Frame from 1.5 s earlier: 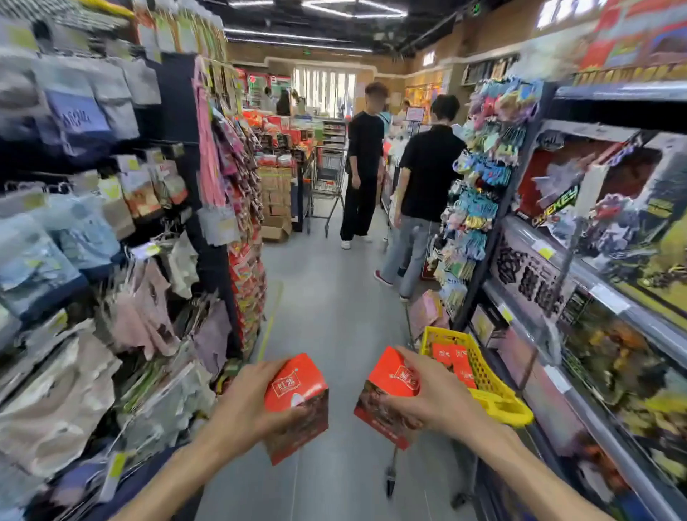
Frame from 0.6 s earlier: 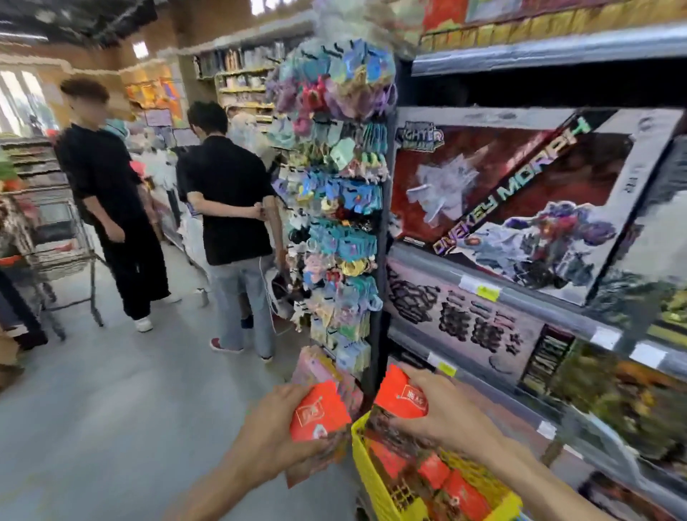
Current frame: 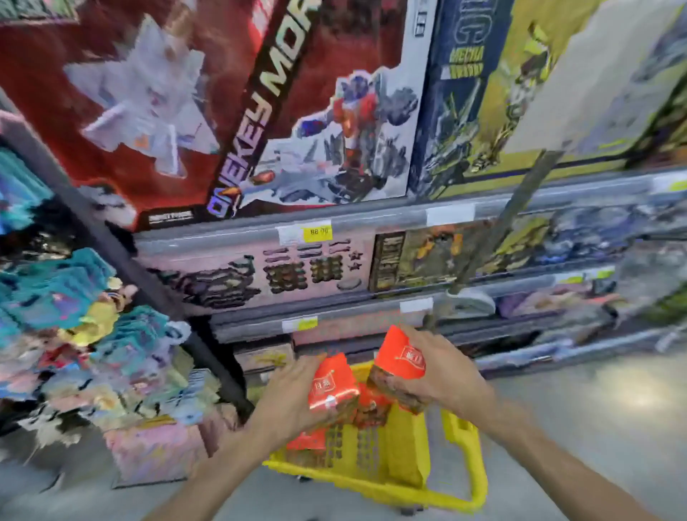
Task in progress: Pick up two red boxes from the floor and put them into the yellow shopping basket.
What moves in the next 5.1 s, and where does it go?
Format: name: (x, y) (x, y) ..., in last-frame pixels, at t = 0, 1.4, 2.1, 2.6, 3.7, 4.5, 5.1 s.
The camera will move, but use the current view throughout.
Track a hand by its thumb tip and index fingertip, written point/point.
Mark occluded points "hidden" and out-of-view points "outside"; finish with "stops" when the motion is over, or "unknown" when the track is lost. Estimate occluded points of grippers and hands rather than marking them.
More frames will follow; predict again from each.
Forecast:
red box: (333, 389) (339, 429) (334, 433) (335, 433) hidden hidden hidden
red box: (400, 367) (358, 411) (359, 425) (357, 431) hidden hidden hidden
left hand: (339, 412)/(324, 358) (333, 447)/(333, 412) (328, 450)/(326, 412) (328, 452)/(327, 415) (634, 473)/(635, 407) outside outside
right hand: (384, 380)/(397, 324) (358, 429)/(354, 389) (365, 450)/(358, 407) (363, 447)/(353, 413) outside outside outside

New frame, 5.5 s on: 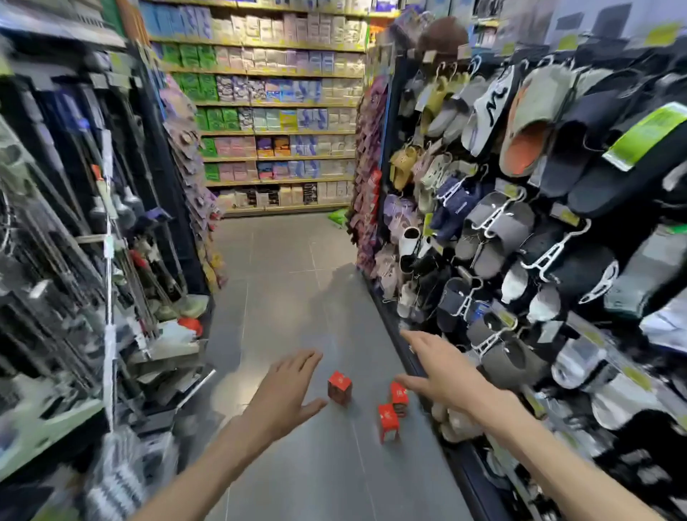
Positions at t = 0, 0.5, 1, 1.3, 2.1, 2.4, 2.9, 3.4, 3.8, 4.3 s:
red box: (339, 388) (339, 388) (339, 388) (339, 388) (342, 384) (347, 389) (376, 338) (428, 319) (567, 473) hidden
red box: (388, 422) (388, 422) (388, 422) (388, 422) (387, 419) (388, 423) (408, 379) (462, 378) outside hidden
left hand: (327, 400)/(320, 355) (338, 309)/(342, 290) (341, 351)/(350, 333) (336, 387)/(349, 368) (345, 385)/(349, 370) (350, 389)/(355, 375) (376, 336)/(386, 327) (413, 312)/(449, 308) (541, 468)/(635, 485) unknown
right hand: (395, 377)/(404, 326) (381, 305)/(393, 291) (381, 335)/(390, 328) (373, 372)/(382, 365) (375, 405)/(395, 402) (375, 409)/(395, 405) (400, 353)/(423, 358) (444, 328)/(493, 342) outside unknown

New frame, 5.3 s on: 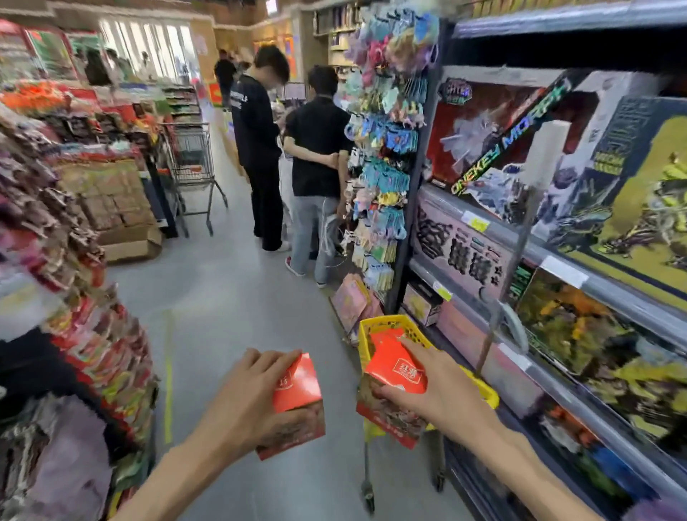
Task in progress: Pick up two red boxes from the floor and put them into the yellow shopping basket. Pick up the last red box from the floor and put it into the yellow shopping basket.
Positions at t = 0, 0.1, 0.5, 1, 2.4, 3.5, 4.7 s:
red box: (292, 404) (301, 354) (342, 265) (396, 275) (407, 323) hidden hidden
red box: (394, 391) (386, 352) (385, 273) (417, 274) (416, 335) hidden hidden
left hand: (315, 420)/(300, 355) (319, 368)/(309, 319) (346, 273)/(353, 254) (391, 282)/(406, 272) (398, 329)/(419, 323) (407, 334)/(438, 349) unknown
right hand: (381, 388)/(402, 333) (374, 345)/(396, 308) (375, 266)/(403, 255) (407, 264)/(440, 272) (408, 338)/(427, 329) (420, 348)/(464, 376) unknown

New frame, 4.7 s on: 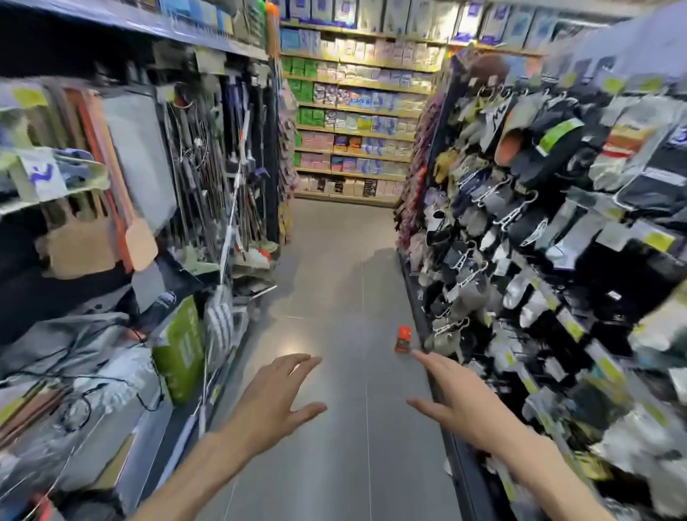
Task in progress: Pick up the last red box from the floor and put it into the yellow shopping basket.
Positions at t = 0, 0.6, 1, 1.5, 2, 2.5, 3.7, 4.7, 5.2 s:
red box: (403, 339) (403, 339) (403, 339) (403, 339) (403, 339) (401, 335) (452, 238) (449, 505) hidden
left hand: (325, 402)/(320, 356) (365, 242)/(364, 228) (385, 212)/(386, 206) (400, 234)/(404, 232) (389, 286)/(392, 284) (379, 307)/(382, 305) (442, 213)/(459, 214) (540, 423)/(605, 477) unknown
right hand: (408, 397)/(414, 349) (406, 241)/(413, 228) (413, 215)/(420, 206) (414, 234)/(422, 239) (400, 305)/(410, 308) (396, 323)/(410, 326) (443, 213)/(469, 215) (478, 413)/(499, 500) unknown

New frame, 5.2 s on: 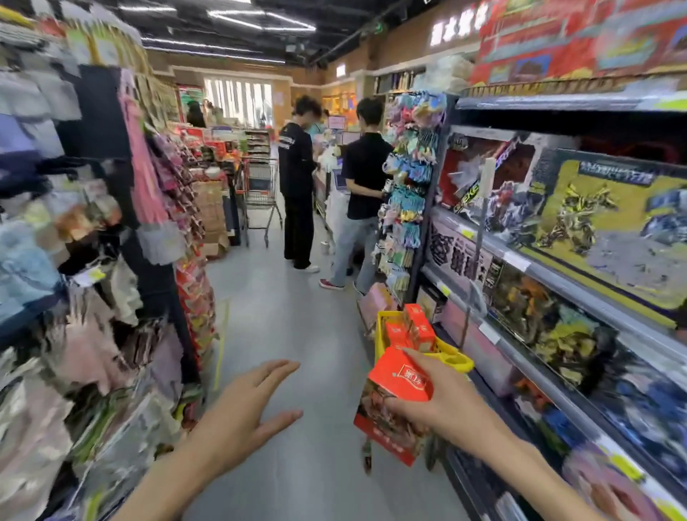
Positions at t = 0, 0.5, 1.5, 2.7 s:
red box: (395, 405) (376, 265) (428, 259) (429, 339)
left hand: (301, 409)/(298, 362) (315, 262)/(315, 247) (396, 240)/(410, 237) (403, 298)/(416, 296)
right hand: (387, 402)/(405, 343) (369, 257)/(383, 239) (421, 252)/(448, 254) (417, 339)/(436, 338)

